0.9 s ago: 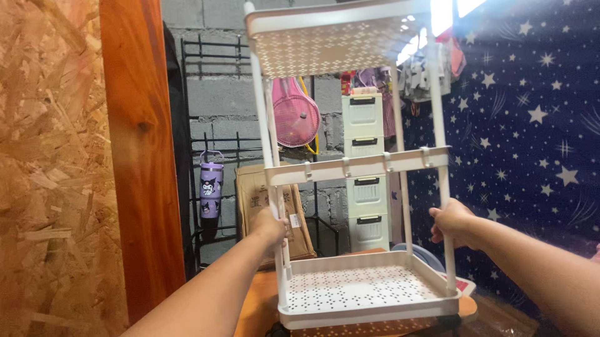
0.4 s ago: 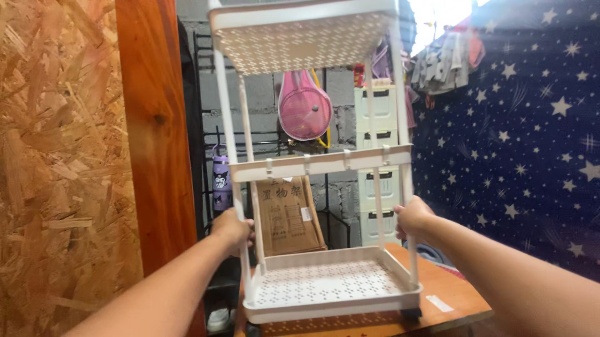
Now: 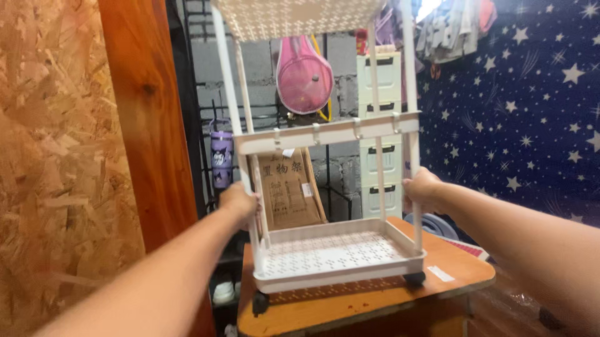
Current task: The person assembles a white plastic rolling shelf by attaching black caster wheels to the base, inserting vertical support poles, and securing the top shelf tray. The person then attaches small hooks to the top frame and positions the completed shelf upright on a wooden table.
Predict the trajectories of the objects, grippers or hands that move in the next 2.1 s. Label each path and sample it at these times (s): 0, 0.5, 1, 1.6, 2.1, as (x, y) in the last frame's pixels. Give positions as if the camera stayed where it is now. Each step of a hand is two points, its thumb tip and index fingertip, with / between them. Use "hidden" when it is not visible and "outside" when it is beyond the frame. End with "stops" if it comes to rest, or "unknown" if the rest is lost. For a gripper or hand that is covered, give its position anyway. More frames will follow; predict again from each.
white plastic rolling shelf: (328, 136) (363, 132) (324, 126) (335, 130) (337, 127)
left hand: (256, 198)/(254, 196) (290, 200)/(285, 197) (260, 194)/(258, 193) (279, 200)/(273, 194) (275, 234)/(259, 223)
right hand: (404, 185)/(406, 190) (440, 184)/(446, 186) (407, 184)/(416, 176) (424, 220)/(426, 216) (428, 231)/(424, 220)

